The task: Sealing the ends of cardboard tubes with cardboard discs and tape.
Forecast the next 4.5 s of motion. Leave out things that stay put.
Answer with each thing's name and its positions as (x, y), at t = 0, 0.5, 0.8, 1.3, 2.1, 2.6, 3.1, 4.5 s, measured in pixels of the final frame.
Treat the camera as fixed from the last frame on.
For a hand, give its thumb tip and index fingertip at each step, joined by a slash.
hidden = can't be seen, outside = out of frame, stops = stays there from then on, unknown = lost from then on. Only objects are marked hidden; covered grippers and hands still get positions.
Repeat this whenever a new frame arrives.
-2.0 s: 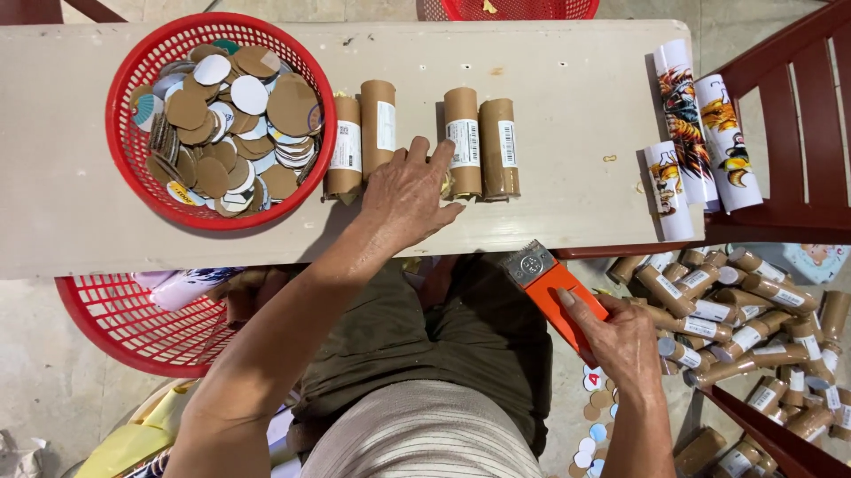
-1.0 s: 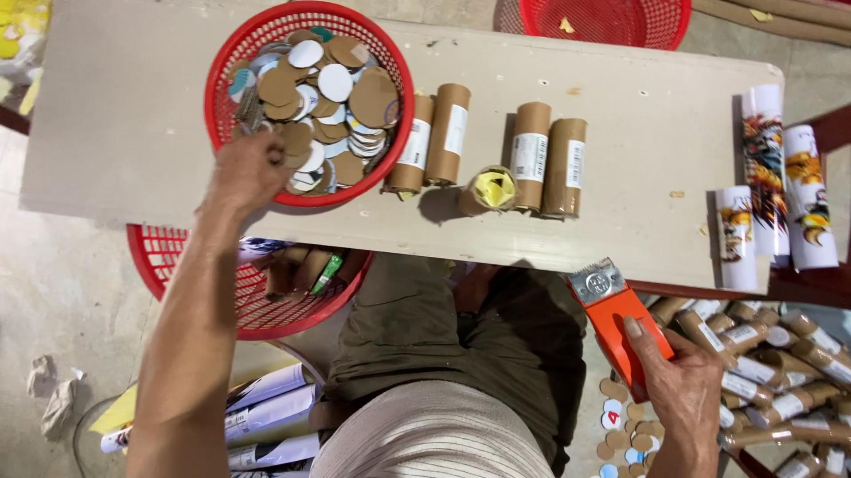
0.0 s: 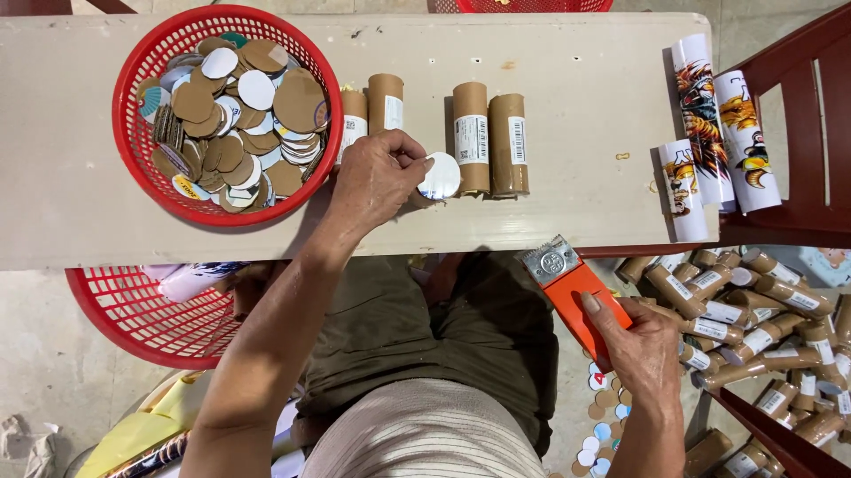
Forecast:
orange tape dispenser: (577, 295) (554, 314) (521, 319) (538, 270) (492, 232) (478, 202) (532, 259) (533, 267)
labelled cardboard tube: (428, 189) (428, 189) (428, 189) (428, 189) (428, 189) (422, 186) (414, 195) (426, 208)
white cardboard disc with dark blue print: (437, 175) (422, 185) (422, 185) (422, 185) (422, 185) (423, 177) (418, 188) (434, 202)
left hand: (427, 164)/(421, 162) (431, 230)/(441, 228) (453, 272)/(468, 284) (378, 122)/(375, 135) (405, 183)/(369, 126) (449, 181)/(418, 141) (417, 227)/(434, 176) (391, 156)/(389, 171)
right hand: (587, 297)/(593, 318) (572, 320)/(578, 323) (533, 334)/(546, 323) (549, 274)/(564, 287) (494, 233)/(516, 251) (466, 209)/(525, 224) (534, 259)/(559, 275) (539, 270)/(554, 286)

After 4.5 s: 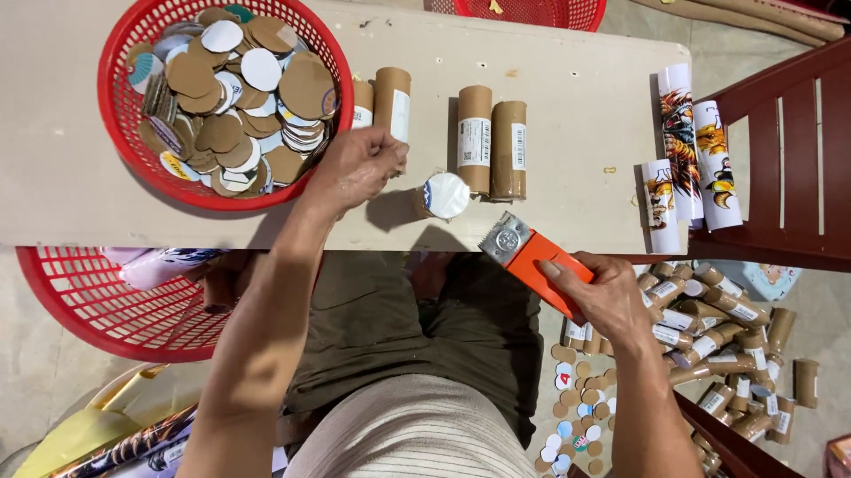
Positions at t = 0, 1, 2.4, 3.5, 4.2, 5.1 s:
orange tape dispenser: (537, 263) (508, 245) (468, 340) (471, 319) (466, 325) (463, 329)
labelled cardboard tube: (392, 113) (392, 113) (392, 113) (402, 182) (385, 180) (385, 180)
left hand: (407, 147)/(403, 162) (485, 203)/(456, 166) (625, 223)/(604, 152) (417, 194)/(396, 155) (289, 150)/(251, 117) (214, 125)/(210, 133)
right hand: (545, 265)/(555, 282) (505, 246)/(542, 265) (468, 330)/(482, 340) (482, 316)/(491, 338) (478, 323)/(489, 338) (475, 328)/(484, 345)

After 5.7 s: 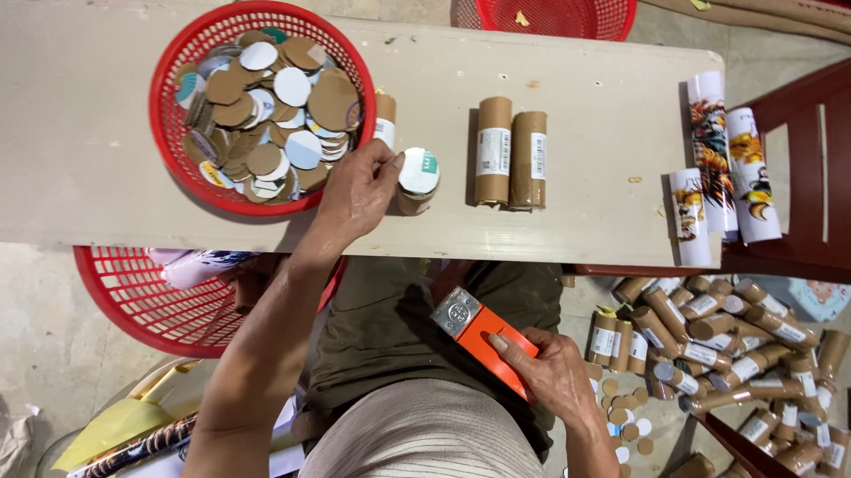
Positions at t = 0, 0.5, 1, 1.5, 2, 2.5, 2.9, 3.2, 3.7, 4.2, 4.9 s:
orange tape dispenser: (484, 339) (482, 335) (474, 340) (468, 303) (505, 256) (485, 250) (476, 235) (475, 229) (510, 258) (531, 299) (540, 265)
labelled cardboard tube: (414, 194) (414, 194) (414, 194) (414, 194) (414, 194) (414, 194) (418, 191) (410, 194) (426, 212) (429, 202) (429, 202)
white cardboard disc with green print: (418, 170) (417, 174) (416, 176) (416, 176) (416, 176) (416, 176) (423, 183) (413, 184) (429, 206) (434, 194) (434, 194)
left hand: (402, 159)/(397, 173) (399, 169)/(387, 184) (416, 268)/(432, 289) (422, 250)/(425, 268) (403, 123)/(398, 137) (417, 155)/(413, 170) (402, 172)/(392, 144) (447, 215)/(408, 155) (430, 227)/(442, 183) (447, 226)/(446, 208) (406, 150)/(402, 162)
right hand: (496, 337)/(503, 356) (495, 334)/(504, 354) (489, 350)/(502, 339) (478, 322)/(494, 316) (514, 261)/(524, 280) (494, 250)/(502, 265) (482, 234)/(498, 259) (472, 232)/(506, 261) (508, 260)/(547, 277) (547, 305)/(555, 310) (545, 265)/(559, 285)

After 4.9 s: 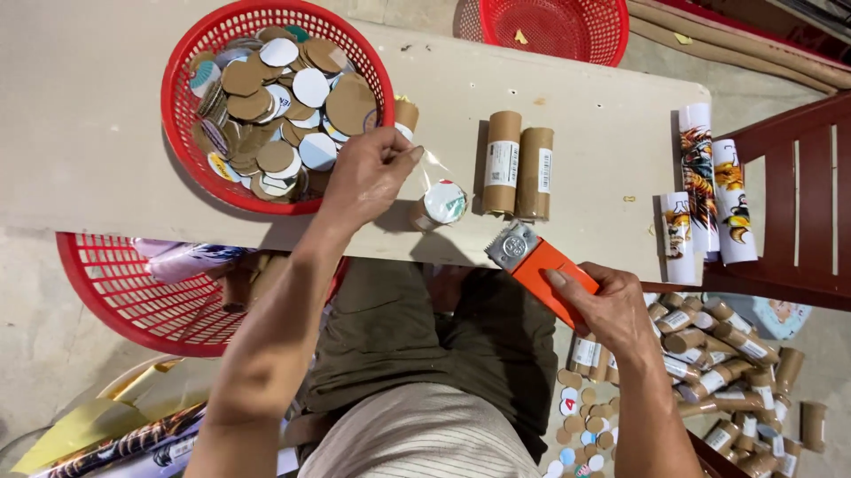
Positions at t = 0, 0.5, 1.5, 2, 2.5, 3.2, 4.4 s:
orange tape dispenser: (541, 271) (484, 245) (511, 269) (507, 291) (522, 309) (528, 314) (526, 305)
labelled cardboard tube: (433, 210) (422, 212) (427, 212) (422, 194) (438, 192) (449, 201) (449, 201)
white cardboard disc with green print: (444, 202) (431, 202) (435, 204) (433, 183) hidden hidden hidden
pale blue cardboard disc: (318, 151) (318, 151) (318, 151) (318, 151) (318, 151) hidden (466, 190)
left hand: (417, 152)/(413, 164) (415, 182)/(413, 189) (461, 203)/(432, 176) (446, 203)/(415, 176) (448, 211)/(440, 172) (340, 143)/(308, 105) (462, 183)/(449, 175)
right hand: (548, 272)/(557, 291) (491, 245)/(515, 259) (510, 275)/(545, 292) (515, 294)/(544, 304) (528, 313)/(537, 340) (537, 307)/(545, 333) (535, 308)/(537, 332)

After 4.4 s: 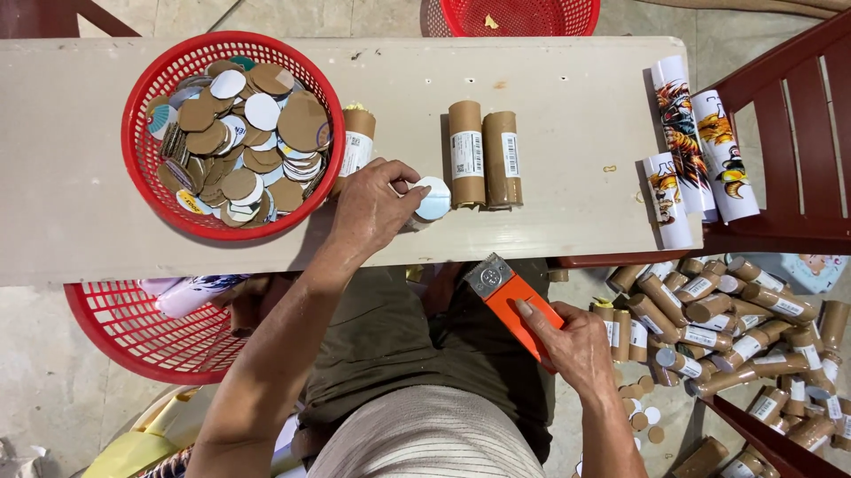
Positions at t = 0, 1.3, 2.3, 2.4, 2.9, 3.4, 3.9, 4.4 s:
orange tape dispenser: (515, 304) (520, 278) (479, 249) (476, 246) (496, 282) (511, 308) (489, 295) (499, 264)
pale blue cardboard disc: (429, 198) (429, 201) (419, 206) stops
left hand: (426, 191)/(415, 185) (394, 132)/(388, 159) (447, 222)/(407, 177) (446, 218)/(410, 186) (424, 242)/(427, 170) (416, 262)/(416, 234) (424, 246)/(429, 253) (387, 181)/(388, 190)
right hand: (522, 307)/(532, 330) (526, 278)/(538, 291) (470, 253)/(512, 266) (466, 251)/(512, 273) (494, 288)/(516, 287) (524, 312)/(528, 315) (501, 308)/(512, 312) (503, 264)/(519, 283)

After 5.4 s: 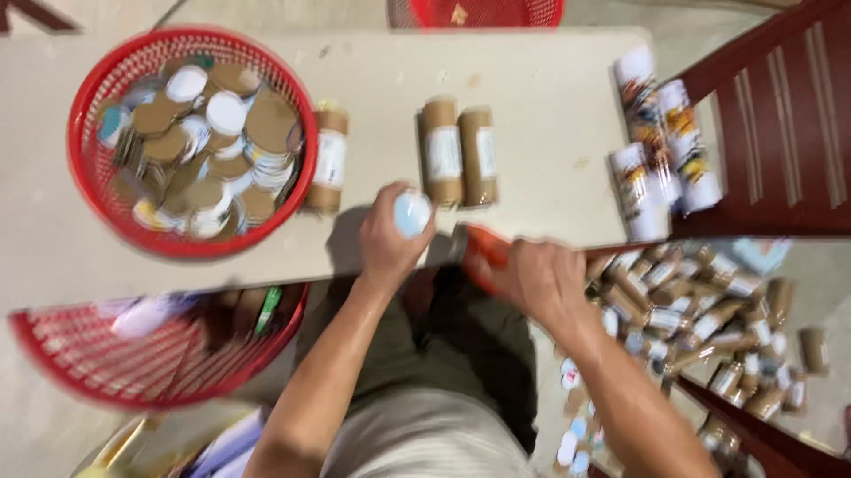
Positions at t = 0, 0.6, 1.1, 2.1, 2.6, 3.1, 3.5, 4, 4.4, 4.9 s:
orange tape dispenser: (484, 259) (496, 308) (493, 367) (479, 326) (483, 325) (483, 326) (481, 326) (494, 309) (483, 318) (486, 316)
labelled cardboard tube: (408, 220) (413, 205) (679, 301) hidden hidden hidden hidden hidden hidden hidden
labelled cardboard tube: (327, 159) (327, 159) (327, 159) (327, 159) (373, 215) (397, 206) (369, 268) (373, 220) (385, 184) (381, 188)
pale blue cardboard disc: (412, 212) (417, 191) (683, 298) hidden hidden hidden hidden hidden hidden hidden
left hand: (435, 221)/(407, 195) (442, 223)/(408, 195) (682, 333)/(671, 256) (372, 200)/(307, 190) (384, 235)/(349, 203) (429, 215)/(383, 142) (331, 182)/(285, 153) (388, 261)/(361, 216) (398, 203)/(381, 163) (415, 217)/(375, 134)
right hand: (473, 254)/(515, 256) (504, 305)/(514, 331) (473, 331)/(478, 320) (493, 325)/(495, 335) (494, 325)/(496, 333) (493, 326)/(497, 335) (493, 326)/(496, 335) (508, 308)/(505, 308) (499, 318)/(497, 326) (500, 317)/(498, 323)

